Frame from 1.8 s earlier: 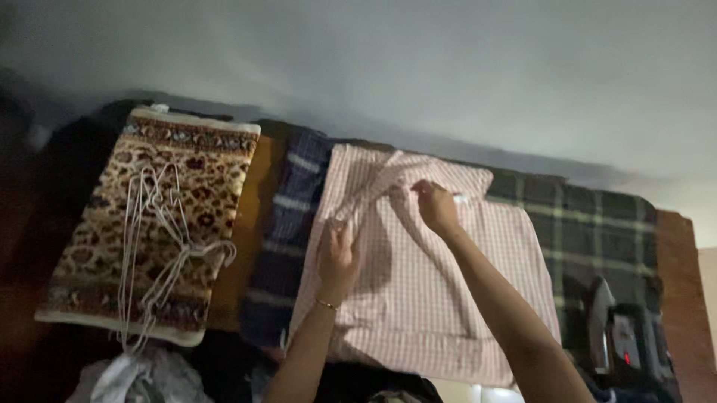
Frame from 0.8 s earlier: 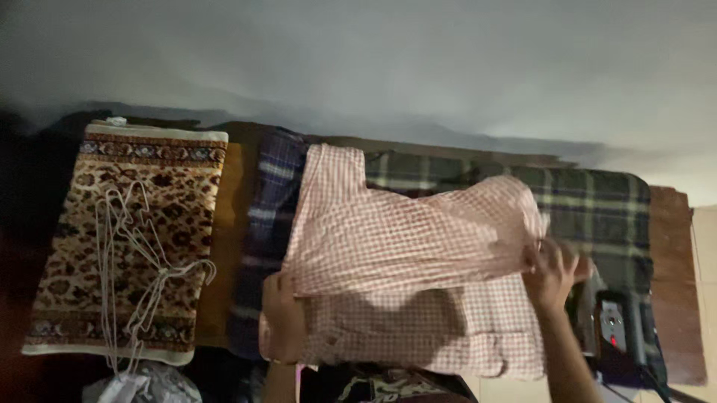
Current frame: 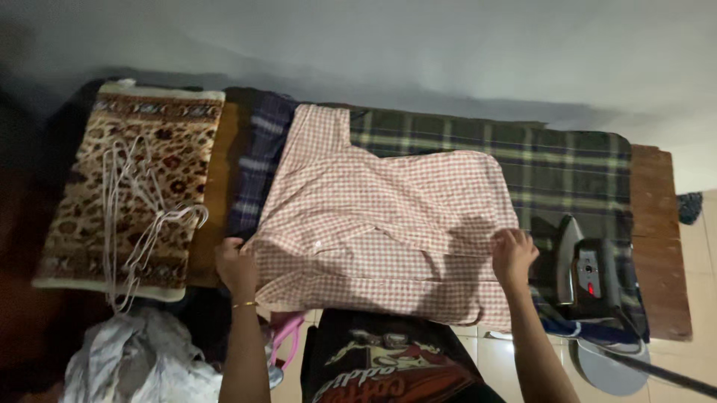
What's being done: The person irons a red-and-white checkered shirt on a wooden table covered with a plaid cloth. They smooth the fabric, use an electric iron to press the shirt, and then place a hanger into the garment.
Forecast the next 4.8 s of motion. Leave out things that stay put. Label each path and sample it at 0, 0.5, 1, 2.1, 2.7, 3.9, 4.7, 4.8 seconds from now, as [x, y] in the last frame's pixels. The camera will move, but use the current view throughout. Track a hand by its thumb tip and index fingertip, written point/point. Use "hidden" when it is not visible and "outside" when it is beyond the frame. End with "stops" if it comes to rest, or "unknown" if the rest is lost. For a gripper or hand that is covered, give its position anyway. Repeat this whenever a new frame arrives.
red-and-white checkered shirt: [383, 229] [387, 227] [377, 233] [387, 225] [389, 221] stops
left hand: [250, 243]/[241, 242] [276, 181]/[271, 186] [273, 187]/[268, 184] [314, 242]/[318, 233] [302, 257]/[305, 249] [288, 188]/[278, 187] [288, 172]/[284, 169] [285, 172]/[282, 169]
right hand: [502, 243]/[496, 235] [470, 157]/[465, 154] [463, 154]/[465, 160] [520, 216]/[531, 214] [506, 252]/[512, 246] [522, 157]/[525, 159] [482, 148]/[484, 151] [490, 148]/[493, 153]

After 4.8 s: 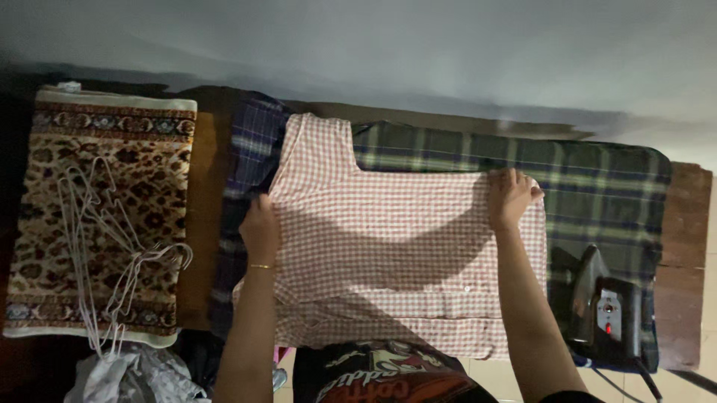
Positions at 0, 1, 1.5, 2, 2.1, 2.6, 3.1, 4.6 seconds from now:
electric iron with cord: [605, 305] [605, 305] [605, 305] [598, 298] [571, 279] [509, 219] [505, 239] [492, 252]
left hand: [270, 206]/[266, 202] [331, 244]/[306, 226] [381, 270]/[372, 241] [379, 266]/[371, 240] [374, 251]/[366, 226] [357, 232]/[348, 206] stops
right hand: [499, 173]/[501, 178] [498, 239]/[516, 218] [517, 261]/[531, 244] [595, 275]/[611, 278] [568, 264]/[578, 256] [515, 199]/[522, 206] [507, 221]/[520, 228] [500, 238]/[511, 239]

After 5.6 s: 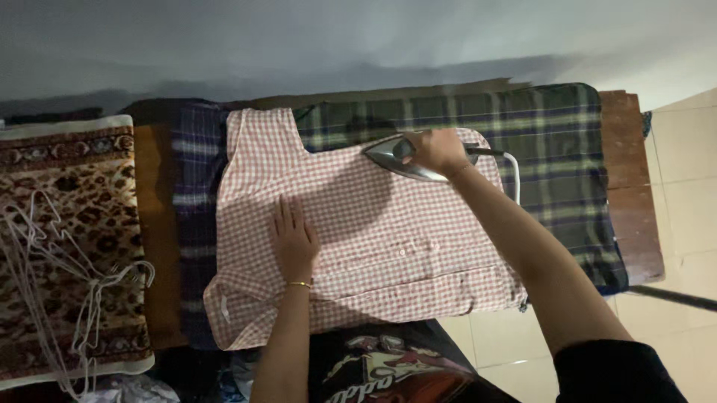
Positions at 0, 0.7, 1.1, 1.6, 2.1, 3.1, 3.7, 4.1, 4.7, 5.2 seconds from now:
electric iron with cord: [412, 156] [447, 187] [447, 193] [420, 205] [425, 205] [385, 224] [383, 229] [393, 205] [356, 181] [371, 172]
left hand: [304, 218]/[291, 196] [299, 224]/[287, 200] [291, 234]/[279, 209] [262, 251]/[254, 227] [253, 257]/[245, 232] [242, 262]/[233, 238] [246, 260]/[234, 236] stops
right hand: [402, 162]/[404, 144] [446, 191]/[441, 192] [434, 213]/[442, 208] [415, 223]/[419, 216] [422, 221]/[421, 212] [378, 234]/[384, 229] [374, 244]/[380, 235] [367, 209]/[395, 210] [337, 180]/[353, 167] [359, 158]/[375, 148]

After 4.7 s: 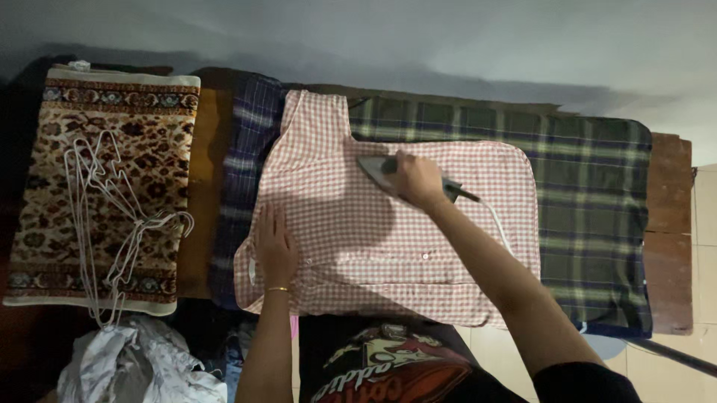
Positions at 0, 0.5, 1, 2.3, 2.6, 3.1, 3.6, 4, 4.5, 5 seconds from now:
electric iron with cord: [401, 178] [415, 173] [490, 188] [377, 203] [392, 222] [419, 207] [419, 207] [419, 207] [419, 207] [417, 216]
left hand: [285, 230]/[278, 207] [284, 231]/[278, 207] [284, 230]/[277, 206] [282, 239]/[273, 215] [282, 238]/[273, 214] [284, 241]/[276, 214] [287, 236]/[279, 208] [284, 241]/[274, 214] [279, 249]/[267, 221] [272, 258]/[273, 233]
right hand: [383, 174]/[400, 164] [407, 157]/[424, 150] [486, 176]/[508, 173] [360, 214]/[367, 194] [383, 235]/[380, 217] [454, 245]/[469, 235] [530, 295]/[538, 288] [651, 282]/[649, 285] [528, 204]/[535, 195] [393, 242]/[404, 222]

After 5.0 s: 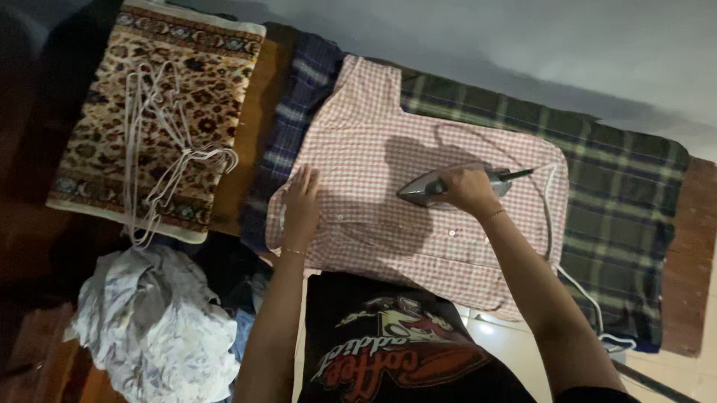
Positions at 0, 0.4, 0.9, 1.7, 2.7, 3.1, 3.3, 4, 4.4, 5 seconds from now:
red-and-white checkered shirt: [414, 204] [414, 204] [402, 194] [392, 190] [393, 187] [394, 189] [393, 189] [396, 186] [392, 187] [403, 192]
electric iron with cord: [450, 186] [380, 188] [384, 187] [352, 182] [349, 179] [353, 173] [356, 154] [377, 182] [391, 168] [404, 172]
left hand: [310, 195]/[316, 171] [293, 206]/[291, 203] [306, 212]/[305, 218] [280, 183]/[278, 185] [275, 186]/[271, 180] [277, 188]/[273, 185] [278, 187]/[272, 184] [276, 188]/[273, 184] [273, 187]/[270, 182] [297, 170]/[299, 144]
right hand: [427, 199]/[441, 184] [371, 206]/[368, 187] [370, 190]/[368, 189] [334, 176]/[336, 171] [333, 170]/[339, 167] [339, 163]/[338, 152] [338, 143]/[342, 134] [366, 182]/[358, 184] [381, 169]/[373, 167] [395, 173]/[389, 172]

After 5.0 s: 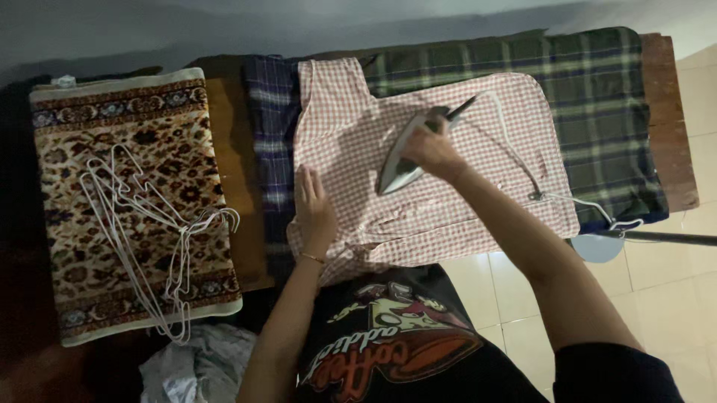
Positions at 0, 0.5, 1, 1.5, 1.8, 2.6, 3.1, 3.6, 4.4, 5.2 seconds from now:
electric iron with cord: [412, 151] [448, 155] [416, 176] [398, 158] [444, 141] [356, 163] [423, 171] [486, 170] [493, 172] [553, 169]
left hand: [320, 193]/[313, 167] [332, 194]/[320, 171] [334, 183]/[316, 162] [329, 183]/[314, 160] [322, 184]/[313, 163] [306, 228]/[300, 215] [335, 209]/[328, 191] [334, 205]/[320, 184] [327, 206]/[311, 187] [327, 207]/[313, 186]
right hand: [411, 158]/[404, 159] [449, 165]/[436, 161] [404, 187]/[410, 170] [382, 163]/[390, 157] [432, 134]/[439, 130] [349, 163]/[353, 158] [418, 175]/[419, 170] [479, 174]/[480, 170] [488, 170]/[493, 165] [551, 158]/[559, 159]

